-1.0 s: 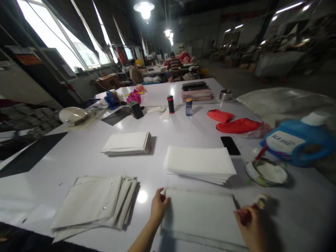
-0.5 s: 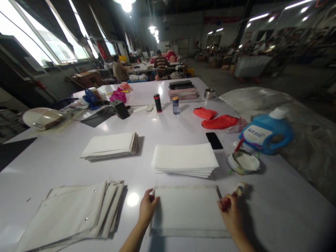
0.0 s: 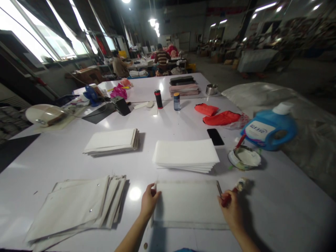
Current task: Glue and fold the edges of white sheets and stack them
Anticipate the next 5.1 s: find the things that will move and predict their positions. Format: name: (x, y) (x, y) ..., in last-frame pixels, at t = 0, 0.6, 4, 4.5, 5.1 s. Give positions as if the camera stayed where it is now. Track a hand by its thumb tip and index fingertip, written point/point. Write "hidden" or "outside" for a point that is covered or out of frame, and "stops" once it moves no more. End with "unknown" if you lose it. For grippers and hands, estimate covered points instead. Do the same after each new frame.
red-handled glue brush: (233, 193) (233, 193) hidden hidden (183, 144)
off-white panel with metal studs: (71, 206) (71, 206) (165, 193) (188, 202) (174, 195)
left hand: (158, 191)/(155, 185) (158, 192)/(157, 183) (134, 189)/(138, 181) (157, 194)/(154, 183) (156, 156)/(155, 153)

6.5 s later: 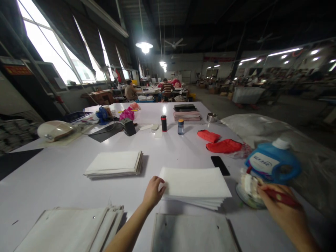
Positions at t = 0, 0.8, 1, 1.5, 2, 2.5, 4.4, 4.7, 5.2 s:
red-handled glue brush: (265, 193) (267, 197) (265, 222) (255, 229) (247, 234) (246, 233) (237, 238) (240, 236) (244, 232)
white foam sheet: (194, 182) (203, 205) (205, 244) (196, 247) (197, 245) (196, 248) (192, 248) (192, 248) hidden
off-white panel with metal studs: (63, 232) (63, 232) (63, 232) (63, 232) (63, 232) (63, 232) (53, 240) (115, 224) (196, 245)
left hand: (163, 187)/(164, 183) (154, 193)/(155, 191) (154, 212)/(154, 212) (156, 223)/(153, 216) (158, 224)/(155, 217) (157, 228)/(156, 217) (75, 245)/(78, 246) (132, 229)/(134, 225) (167, 240)/(164, 221)
right hand: (258, 191)/(260, 189) (249, 210)/(260, 203) (249, 232)/(259, 223) unknown

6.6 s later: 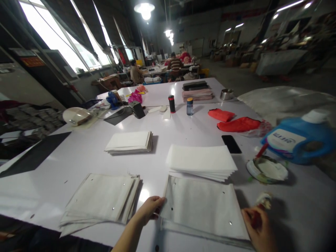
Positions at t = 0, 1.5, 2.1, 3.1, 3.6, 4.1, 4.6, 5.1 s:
red-handled glue brush: (260, 210) (231, 155) (240, 147) (260, 162) (286, 173) (264, 188) (252, 197) (250, 197)
off-white panel with metal studs: (202, 206) (199, 196) (199, 196) (199, 196) (199, 196) hidden hidden hidden
white foam sheet: (202, 159) (202, 159) (202, 159) (204, 158) (215, 177) (205, 205) stops
left hand: (167, 197)/(162, 204) (168, 161)/(167, 162) (171, 161)/(171, 160) (174, 167)/(175, 163) (166, 166)/(167, 166) (170, 185)/(168, 180) stops
right hand: (243, 213)/(250, 210) (217, 150)/(220, 151) (230, 145)/(233, 148) (250, 164)/(248, 159) (258, 185)/(271, 177) unknown

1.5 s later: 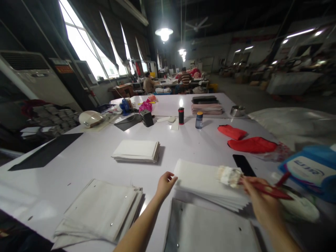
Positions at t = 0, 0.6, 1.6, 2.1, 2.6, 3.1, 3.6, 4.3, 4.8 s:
red-handled glue brush: (249, 183) (259, 175) (285, 197) (325, 220) (293, 232) (274, 239) (272, 239) (262, 237) hidden
white foam sheet: (210, 180) (210, 180) (217, 181) (235, 212) (217, 241) (216, 241) (216, 244) (206, 239) (206, 239)
left hand: (175, 178)/(173, 178) (178, 178)/(178, 176) (181, 185)/(182, 181) (176, 185)/(176, 185) (175, 206)/(173, 199) (174, 207)/(172, 200) (174, 206)/(173, 200) (195, 244)/(195, 219) (127, 213)/(122, 208)
right hand: (233, 175)/(236, 176) (247, 171)/(251, 174) (273, 198)/(268, 190) (287, 230)/(304, 222) unknown

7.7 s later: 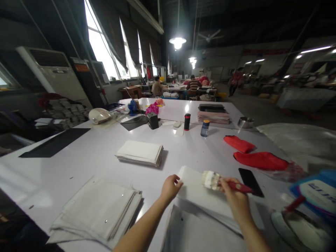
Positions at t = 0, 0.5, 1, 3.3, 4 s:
red-handled glue brush: (224, 183) (257, 195) (228, 204) outside outside
white foam sheet: (216, 195) (216, 195) (216, 195) outside outside
left hand: (180, 184)/(179, 181) (179, 185)/(180, 183) (179, 185)/(180, 182) (172, 215)/(170, 208) (187, 236)/(187, 220)
right hand: (223, 179)/(223, 182) (248, 187)/(252, 192) (227, 200)/(229, 203) outside outside

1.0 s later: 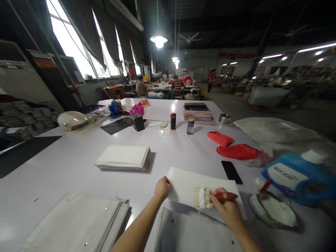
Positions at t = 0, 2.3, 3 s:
red-handled glue brush: (213, 198) outside outside
white foam sheet: (204, 192) outside outside
left hand: (168, 186)/(169, 184) (162, 219)/(160, 212) (178, 238)/(177, 222)
right hand: (212, 195)/(214, 197) outside outside

